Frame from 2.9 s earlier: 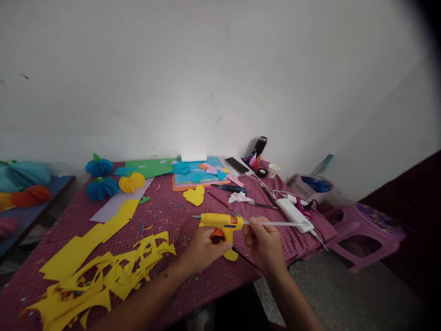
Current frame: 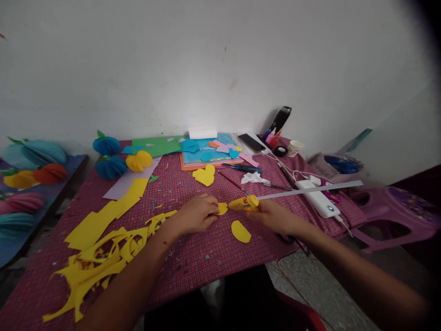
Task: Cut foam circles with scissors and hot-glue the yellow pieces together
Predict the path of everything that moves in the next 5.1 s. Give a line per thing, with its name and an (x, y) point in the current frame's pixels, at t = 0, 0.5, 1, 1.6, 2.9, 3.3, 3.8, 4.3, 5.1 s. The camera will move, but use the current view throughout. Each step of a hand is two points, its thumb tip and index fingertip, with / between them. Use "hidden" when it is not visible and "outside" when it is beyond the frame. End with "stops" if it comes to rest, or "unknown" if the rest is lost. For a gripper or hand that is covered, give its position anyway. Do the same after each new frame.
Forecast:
yellow hot glue gun with glue stick: (246, 203) (243, 207) (235, 208) (230, 207) (229, 199) (231, 199) (236, 199) (242, 200) (285, 197)
left hand: (217, 217)/(221, 218) (209, 213)/(222, 212) (206, 209)/(219, 207) (196, 204)/(203, 207) (199, 209)/(212, 209) stops
right hand: (249, 215)/(239, 212) (245, 220)/(239, 220) (240, 221)/(237, 223) (234, 218)/(233, 221) (231, 212)/(233, 217) (232, 211)/(229, 212) (238, 211)/(228, 207) (245, 211)/(233, 207) (286, 208)/(285, 204)

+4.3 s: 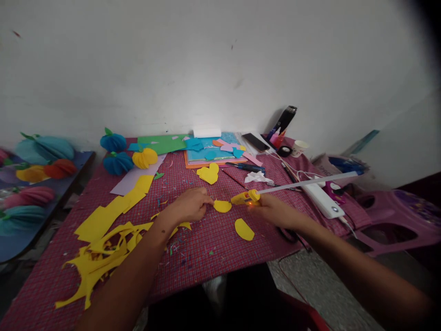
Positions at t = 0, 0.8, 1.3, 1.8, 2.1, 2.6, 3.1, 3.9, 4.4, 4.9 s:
yellow hot glue gun with glue stick: (247, 198) (289, 196) (281, 195) stops
yellow foam circle piece: (244, 230) (244, 230) (244, 230) (244, 230) (244, 229) (245, 212) (222, 206) (224, 194) (221, 196) (221, 201)
left hand: (204, 206)/(214, 208) (205, 205)/(215, 207) (205, 204)/(215, 206) (205, 205)/(214, 207) (205, 205)/(214, 207) (205, 205)/(215, 206) (207, 206)/(214, 205) (214, 203)/(219, 195) (219, 212)/(222, 186) (220, 209)/(223, 188)
right hand: (249, 209)/(237, 204) (291, 207)/(289, 203) (281, 200)/(282, 201) (279, 198)/(281, 201) (248, 244)/(247, 234) (253, 217)/(251, 219) (233, 204)/(227, 205) (231, 196)/(227, 199) (229, 196)/(225, 198) (228, 198)/(222, 198)

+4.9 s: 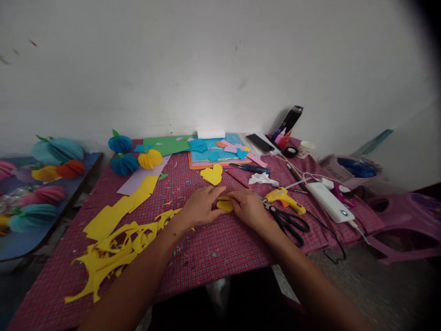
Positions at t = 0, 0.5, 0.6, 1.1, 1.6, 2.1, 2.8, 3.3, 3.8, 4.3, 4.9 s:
left hand: (223, 211)/(227, 189) (224, 206)/(226, 198) (223, 205)/(225, 201) (219, 202)/(225, 197) (222, 208)/(226, 191) (221, 203)/(224, 205) (217, 203)/(219, 206) (219, 204)/(216, 208) (222, 205)/(216, 209) (222, 205)/(215, 209) (223, 205)/(218, 212)
right hand: (231, 199)/(226, 199) (232, 202)/(225, 201) (233, 204)/(226, 203) (230, 202)/(227, 204) (227, 199)/(226, 204) (231, 206)/(227, 206) (229, 205)/(228, 208) (231, 206)/(231, 211) (227, 207)/(231, 213) (234, 208)/(234, 214) (227, 205)/(227, 212)

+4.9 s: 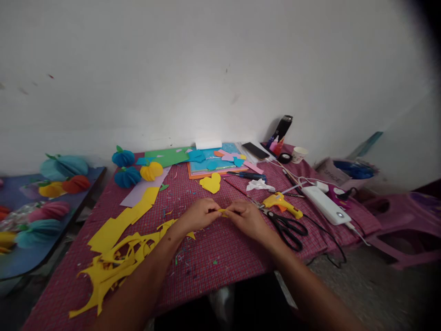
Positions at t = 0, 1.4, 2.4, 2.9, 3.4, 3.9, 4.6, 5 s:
yellow foam circle piece: (224, 212) (224, 212) (225, 207) (225, 207) (225, 207) (224, 213) (224, 223) (223, 224)
yellow foam circle piece: (224, 211) (224, 211) (225, 206) (225, 206) (225, 206) (224, 212) (224, 222) (223, 223)
left hand: (222, 212)/(218, 219) (221, 209)/(219, 215) (217, 208)/(214, 213) (219, 209)/(213, 214) (219, 210)/(212, 214) (219, 213)/(218, 215) (208, 215)/(219, 209) (217, 232)/(218, 219)
right hand: (226, 212)/(226, 218) (230, 213)/(230, 218) (231, 209)/(235, 217) (231, 212)/(235, 220) (231, 210)/(233, 217) (229, 214)/(227, 219) (232, 229)/(228, 214) (229, 233)/(227, 221)

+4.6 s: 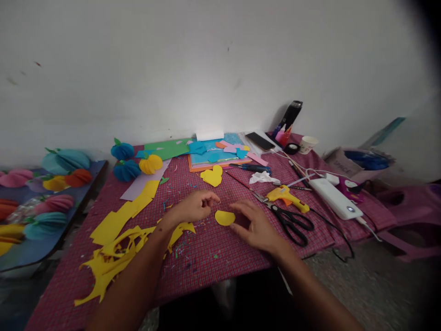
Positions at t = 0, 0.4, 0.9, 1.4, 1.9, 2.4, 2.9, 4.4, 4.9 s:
left hand: (208, 210)/(220, 203) (218, 227)/(218, 214) (221, 225)/(223, 214) (221, 224)/(222, 215) (224, 222)/(224, 216) (225, 210)/(223, 213) (221, 205)/(221, 208) (217, 218)/(216, 216) (214, 218)/(216, 218)
right hand: (233, 224)/(229, 209) (231, 228)/(228, 216) (242, 225)/(232, 204) (250, 233)/(239, 225) (248, 234)/(239, 228) (243, 233)/(233, 224) (243, 233)/(233, 224) (231, 198)/(226, 198) (216, 184)/(219, 187)

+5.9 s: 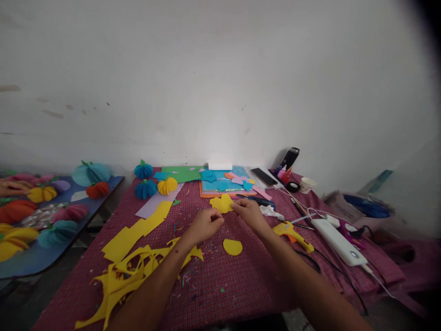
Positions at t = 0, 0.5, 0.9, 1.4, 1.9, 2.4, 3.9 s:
yellow hot glue gun with glue stick: (290, 232) (290, 232) (287, 230) (308, 221) (264, 227) (250, 230) (254, 236)
yellow foam circle piece: (223, 206) (229, 223) (220, 224) (216, 233) (210, 243) (216, 249) (216, 249)
left hand: (222, 220)/(222, 222) (228, 220)/(225, 222) (220, 221)/(221, 221) (217, 229)/(220, 231) (212, 238)/(215, 243) (211, 245)/(226, 247) (213, 245)/(226, 247)
right hand: (233, 204)/(234, 212) (260, 239)/(257, 245) (294, 238)/(292, 234) (308, 241)/(307, 237) (261, 240)/(260, 238) (251, 246)/(248, 244) (256, 248)/(244, 239)

